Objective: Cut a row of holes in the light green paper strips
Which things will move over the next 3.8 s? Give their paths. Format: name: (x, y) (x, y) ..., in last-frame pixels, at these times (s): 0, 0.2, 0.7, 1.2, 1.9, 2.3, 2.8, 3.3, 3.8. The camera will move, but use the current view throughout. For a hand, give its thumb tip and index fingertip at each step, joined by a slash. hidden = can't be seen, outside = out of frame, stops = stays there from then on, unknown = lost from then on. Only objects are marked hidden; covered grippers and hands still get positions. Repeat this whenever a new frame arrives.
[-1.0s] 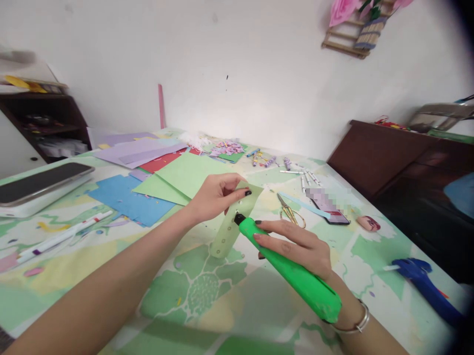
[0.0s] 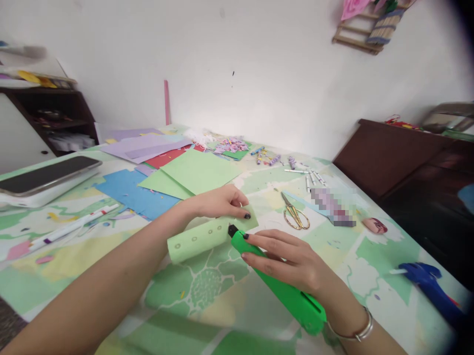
light green paper strip with holes: (212, 234) (208, 241) (240, 229) (247, 227) (248, 227) (246, 222) (244, 220) (245, 227) (243, 219)
green utility knife: (277, 278) (277, 281) (323, 213) (301, 209) (277, 207) (280, 198) (286, 205) (287, 212) (286, 211)
left hand: (252, 216)/(238, 220) (250, 229)/(240, 230) (253, 196)/(250, 200) (242, 204)/(239, 197) (255, 263)/(255, 245) (256, 250)/(255, 240) (257, 246)/(256, 235) (247, 258)/(254, 240) (250, 235)/(253, 230)
right hand: (261, 263)/(246, 260) (259, 266)/(244, 265) (304, 207)/(301, 196) (287, 207)/(289, 205) (279, 197)/(264, 195) (266, 203)/(263, 202) (252, 217)/(251, 208) (253, 218)/(245, 213) (253, 219)/(243, 214)

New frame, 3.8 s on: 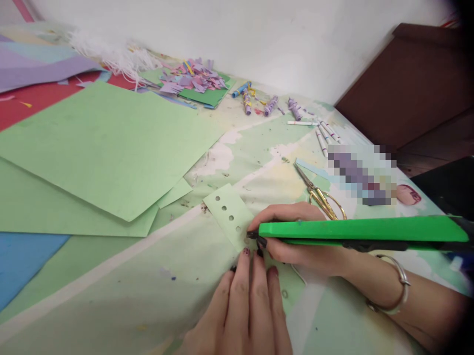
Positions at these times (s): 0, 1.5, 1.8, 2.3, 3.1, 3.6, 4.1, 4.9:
green utility knife: (357, 234) (364, 243) (366, 245) (368, 244) (371, 243) (360, 226) (366, 224) (355, 222)
left hand: (272, 292)/(274, 271) (262, 298)/(270, 272) (263, 304)/(270, 279) (266, 296)/(268, 282) (219, 217)/(233, 211) (220, 222)/(232, 227) (220, 223)/(232, 229) (224, 216)/(235, 220)
right hand: (267, 240)/(247, 236) (269, 241)/(247, 236) (266, 243)/(250, 236) (267, 244)/(249, 237) (270, 248)/(255, 244) (270, 243)/(255, 240) stops

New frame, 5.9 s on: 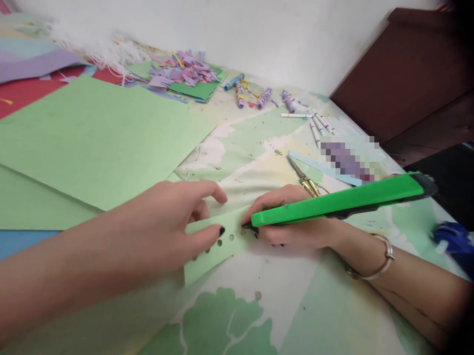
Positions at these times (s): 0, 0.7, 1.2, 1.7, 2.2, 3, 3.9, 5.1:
light green paper strip with holes: (236, 229) (238, 230) (236, 234) (237, 236) (237, 237) (246, 241) stops
left hand: (218, 228)/(228, 205) (231, 218)/(240, 209) (234, 216)/(233, 209) (237, 219)/(240, 220) (233, 222)/(237, 226) (242, 246)/(243, 221) (240, 244)/(245, 216) (243, 247)/(247, 216)

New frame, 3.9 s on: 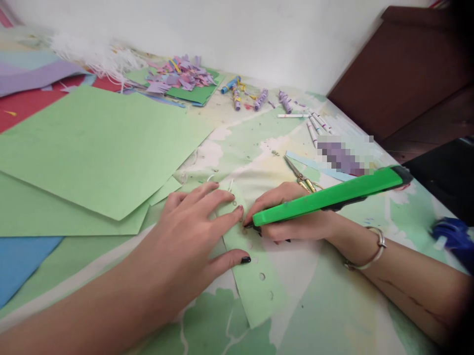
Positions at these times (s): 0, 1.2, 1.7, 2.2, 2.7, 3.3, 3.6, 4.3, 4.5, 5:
light green paper strip with holes: (244, 243) (245, 241) (245, 241) (245, 242) (245, 240) (246, 243) (250, 246) (251, 252) stops
green utility knife: (327, 198) (327, 198) (326, 195) (328, 194) (329, 195) (347, 209) (336, 183) (338, 206) (341, 207) (343, 207)
left hand: (239, 245)/(244, 217) (241, 248)/(245, 217) (240, 246)/(246, 217) (242, 247)/(246, 217) (241, 247)/(245, 218) (250, 257)/(247, 220) (242, 247)/(236, 190) (228, 221)/(229, 206) stops
right hand: (267, 232)/(249, 226) (264, 233)/(247, 228) (266, 231)/(248, 228) (266, 231)/(251, 229) (266, 228)/(251, 228) (265, 227)/(254, 232) (269, 210)/(256, 201) (269, 240)/(251, 236) (270, 243)/(252, 239) (270, 244)/(250, 238)

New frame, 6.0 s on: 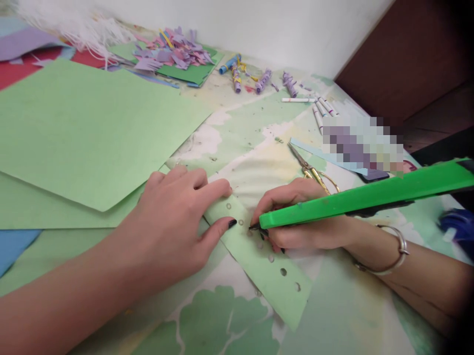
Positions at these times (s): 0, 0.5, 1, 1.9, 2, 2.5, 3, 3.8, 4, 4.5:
light green paper strip with holes: (254, 247) (252, 242) (249, 241) (249, 241) (249, 241) (250, 242) (248, 243) (251, 243) (249, 249) (251, 260)
green utility knife: (364, 199) (361, 194) (358, 209) (359, 206) (359, 206) (365, 202) (365, 191) (371, 201) (371, 206) (364, 221)
left hand: (227, 215)/(228, 200) (220, 212)/(193, 222) (218, 208)/(197, 209) (211, 209)/(180, 220) (211, 208)/(182, 221) (212, 209)/(184, 223) (230, 222)/(204, 234) (226, 220)/(204, 237) (222, 230)/(199, 252) (230, 238)/(212, 258)
right hand: (273, 236)/(256, 232) (269, 237)/(254, 230) (271, 238)/(258, 234) (271, 238)/(260, 232) (271, 239)/(260, 232) (274, 237)/(261, 231) (269, 233)/(262, 232) (275, 233)/(267, 228) (275, 237)/(264, 232) (270, 251)/(257, 246)

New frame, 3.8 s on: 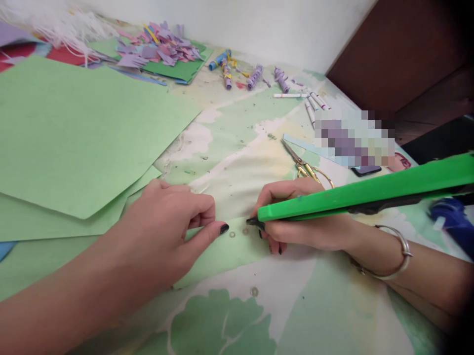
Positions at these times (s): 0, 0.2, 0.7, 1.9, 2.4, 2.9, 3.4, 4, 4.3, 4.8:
light green paper strip with holes: (245, 243) (243, 249) (246, 260) (243, 261) (244, 261) (242, 261) (241, 261) (247, 252) stops
green utility knife: (363, 195) (364, 200) (357, 216) (363, 247) (356, 252) (352, 257) (354, 258) (355, 246) (352, 254) (347, 259)
left hand: (219, 221)/(197, 240) (215, 231)/(191, 256) (223, 239)/(205, 261) (223, 239)/(205, 264) (220, 242)/(198, 274) (222, 243)/(200, 278) (224, 243)/(199, 277) (231, 255)/(221, 268) (232, 258)/(242, 239) (231, 258)/(241, 237)
right hand: (269, 231)/(261, 227) (269, 236)/(257, 231) (265, 251)/(251, 246) (269, 251)/(251, 248) (261, 243)/(259, 253) (263, 245)/(288, 255) (265, 248)/(288, 256) (269, 243)/(273, 253) (266, 245)/(286, 252) (265, 242)/(287, 254)

